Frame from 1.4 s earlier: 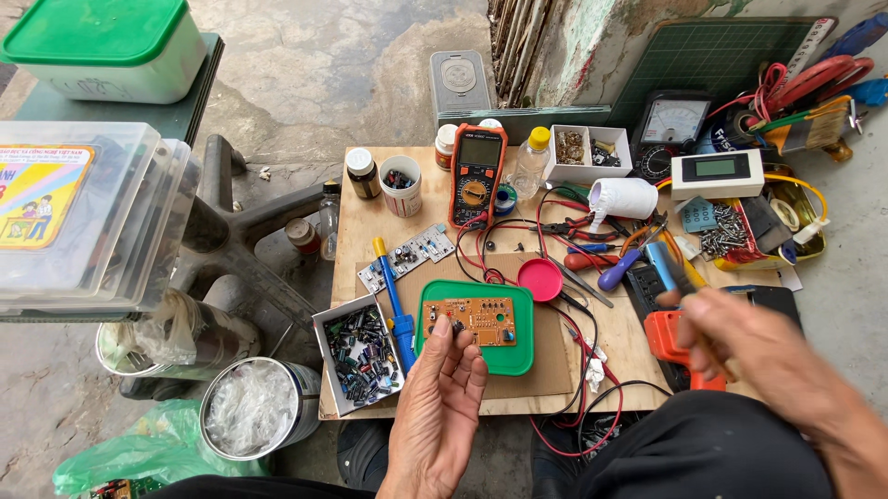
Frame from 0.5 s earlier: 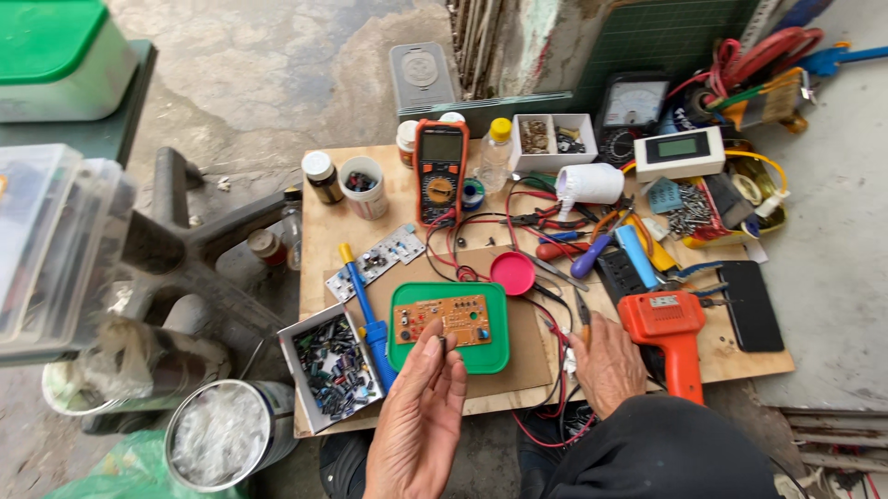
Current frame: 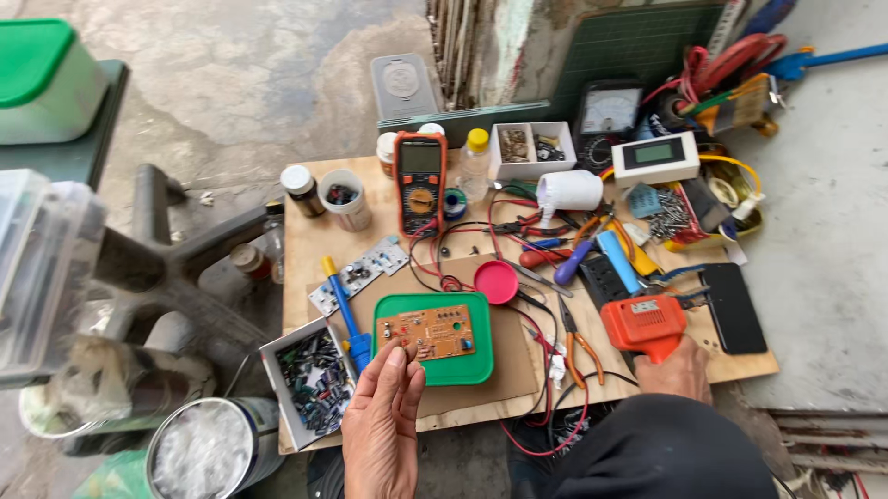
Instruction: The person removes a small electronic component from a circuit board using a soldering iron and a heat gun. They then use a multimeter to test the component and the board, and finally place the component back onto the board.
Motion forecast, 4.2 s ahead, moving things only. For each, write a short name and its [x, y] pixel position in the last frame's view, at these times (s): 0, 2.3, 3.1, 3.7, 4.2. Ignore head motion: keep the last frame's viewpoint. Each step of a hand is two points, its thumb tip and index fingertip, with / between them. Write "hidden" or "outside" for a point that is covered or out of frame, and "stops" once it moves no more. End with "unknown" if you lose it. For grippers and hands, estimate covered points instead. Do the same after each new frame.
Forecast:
orange soldering gun: [647, 327] [564, 128] [551, 319] [535, 337] [531, 329]
small black capacitor: [404, 348] hidden [384, 304] stops
right hand: [643, 358]/[679, 343] [537, 162]/[543, 176] [501, 358]/[499, 364] [488, 375]/[501, 401] [493, 367]/[479, 356]

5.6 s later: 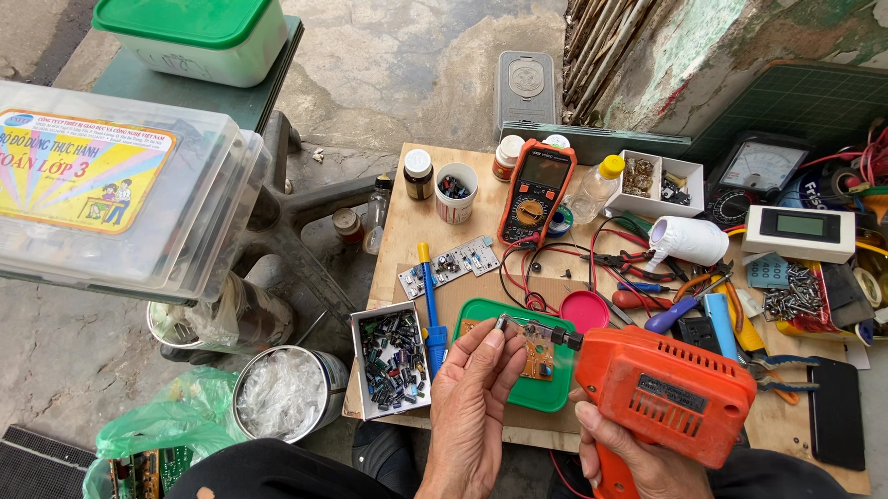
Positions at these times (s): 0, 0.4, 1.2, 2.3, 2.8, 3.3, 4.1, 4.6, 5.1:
orange soldering gun: [660, 396] [677, 393] [661, 395] [657, 392] [663, 389] outside [729, 399] [738, 401] [737, 409]
small black capacitor: [501, 323] [498, 324] [493, 324] [497, 328] [492, 325] [500, 334] [445, 339] [469, 349] [456, 351]
left hand: [496, 336]/[493, 322] [492, 337]/[490, 324] [494, 340]/[483, 325] [496, 340]/[487, 327] [479, 334]/[487, 329] [492, 344]/[494, 336] [439, 345]/[435, 333] [462, 355]/[452, 335] [451, 360]/[443, 342]
right hand: [586, 407]/[566, 392] [594, 399]/[580, 387] [585, 404]/[568, 389] [580, 405]/[565, 389] [586, 401]/[570, 402] outside [700, 419]/[747, 425] [710, 423]/[766, 421] unknown

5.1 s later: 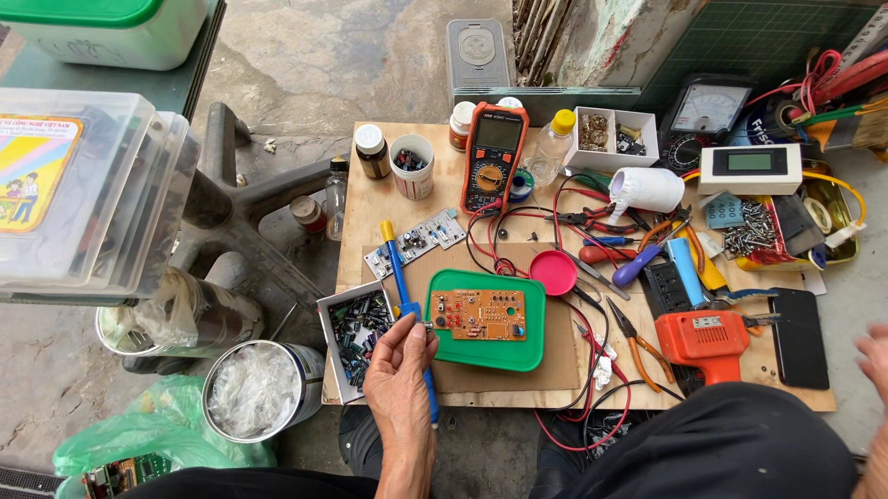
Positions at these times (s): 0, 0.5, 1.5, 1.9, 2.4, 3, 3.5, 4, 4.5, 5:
small black capacitor: [423, 324] [431, 329] hidden hidden [546, 315] [545, 313] [511, 328] [499, 330] stops
brown circuit board: [479, 315] [471, 313] [473, 315] [470, 319] [485, 313] [484, 322] [491, 326] [491, 331] stops
left hand: [418, 333]/[410, 317] [422, 337]/[419, 320] [438, 334]/[423, 314] [435, 331]/[427, 312] [464, 331]/[440, 299] [470, 337]/[463, 304] [476, 338]/[486, 313] stops

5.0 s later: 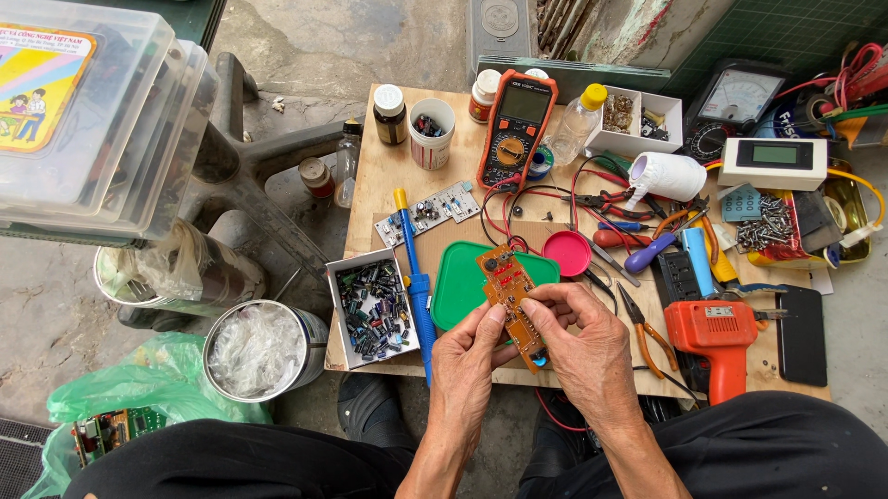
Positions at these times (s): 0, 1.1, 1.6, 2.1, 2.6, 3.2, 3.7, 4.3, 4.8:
small black capacitor: [518, 305] [520, 308] [513, 310] [513, 313] [512, 310] [514, 304] [510, 299] [507, 297] [494, 294]
brown circuit board: [513, 305] [513, 300] [507, 289] [501, 292] [515, 297] [516, 288] [513, 277] [512, 277] [501, 278]
left hand: [500, 309]/[512, 287] [498, 308]/[508, 285] [505, 318]/[501, 293] [508, 315]/[494, 293] [504, 313]/[497, 289] [508, 314]/[484, 275] [507, 316]/[470, 289] [503, 316]/[496, 312] [485, 309]/[486, 300]
right hand: [529, 304]/[528, 302] [535, 309]/[525, 300] [527, 313]/[527, 308] [535, 314]/[518, 309] [546, 307]/[529, 293] [549, 305]/[533, 286] [545, 306]/[528, 278] [542, 307]/[529, 279] [527, 312]/[519, 290]

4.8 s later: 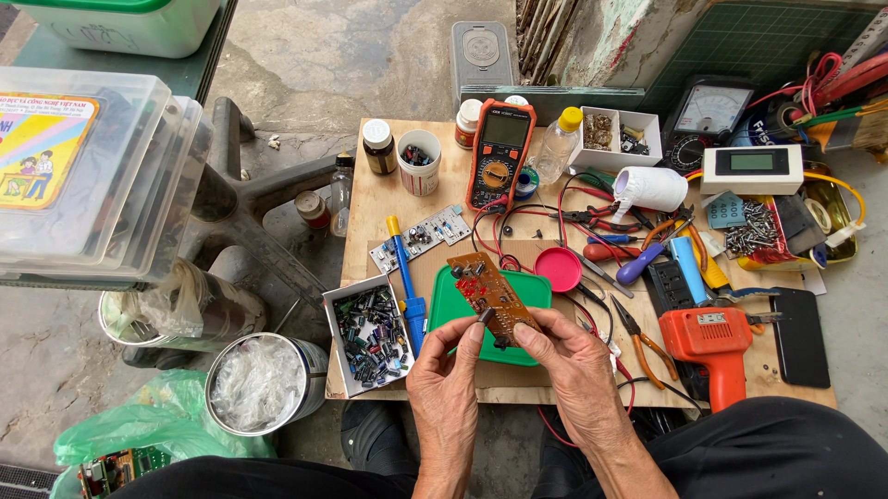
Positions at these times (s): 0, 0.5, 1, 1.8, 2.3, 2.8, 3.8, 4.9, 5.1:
red multimeter probe: hidden hidden hidden hidden hidden hidden [602, 329] [625, 337] [641, 348]
black multimeter probe: [591, 294] [591, 294] [591, 294] hidden hidden hidden hidden [598, 309] [605, 316]
left hand: [477, 331]/[478, 322] [477, 329]/[475, 323] [459, 288]/[467, 277] [492, 195]/[476, 190] [490, 197]/[478, 194] [489, 199]/[477, 187] [491, 269]/[490, 260] [627, 291]/[609, 343] [643, 309]/[652, 326]
right hand: [518, 332]/[510, 310] [507, 329]/[498, 317] [517, 310]/[516, 303] [497, 185]/[507, 185] [498, 178]/[505, 192] [497, 189]/[504, 185] [591, 266]/[590, 278] [637, 333]/[624, 340] [672, 325]/[656, 328]

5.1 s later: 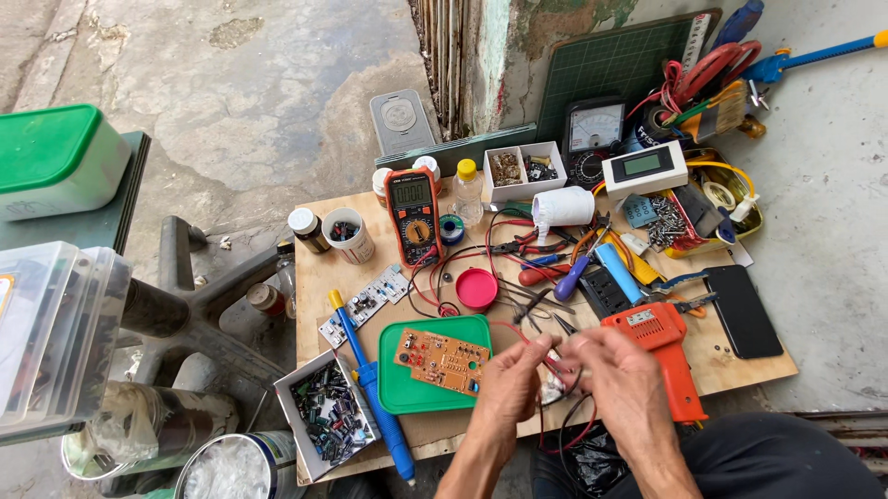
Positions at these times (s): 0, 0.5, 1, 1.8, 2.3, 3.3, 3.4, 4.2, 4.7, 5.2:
red multimeter probe: [556, 367] [563, 351] [532, 254] [734, 117] [378, 260] [423, 242] [424, 241] [441, 285] [442, 285] [436, 281]
black multimeter probe: [541, 338] [507, 251] [396, 267] [396, 262] [396, 259] [444, 239] [443, 238] [438, 247] stops
left hand: [544, 332]/[562, 344] [498, 238]/[525, 250] [394, 260]/[403, 274] [353, 295]/[354, 334] [390, 237]/[366, 286] [378, 236]/[393, 226] [387, 238]/[405, 226] [389, 247]/[390, 239] stops
right hand: [577, 339]/[567, 345] [593, 342]/[581, 372] [650, 237]/[558, 223] [737, 107]/[727, 117] [405, 308]/[406, 221] [413, 247]/[416, 255] [411, 244]/[414, 251] [419, 252]/[411, 267] stops

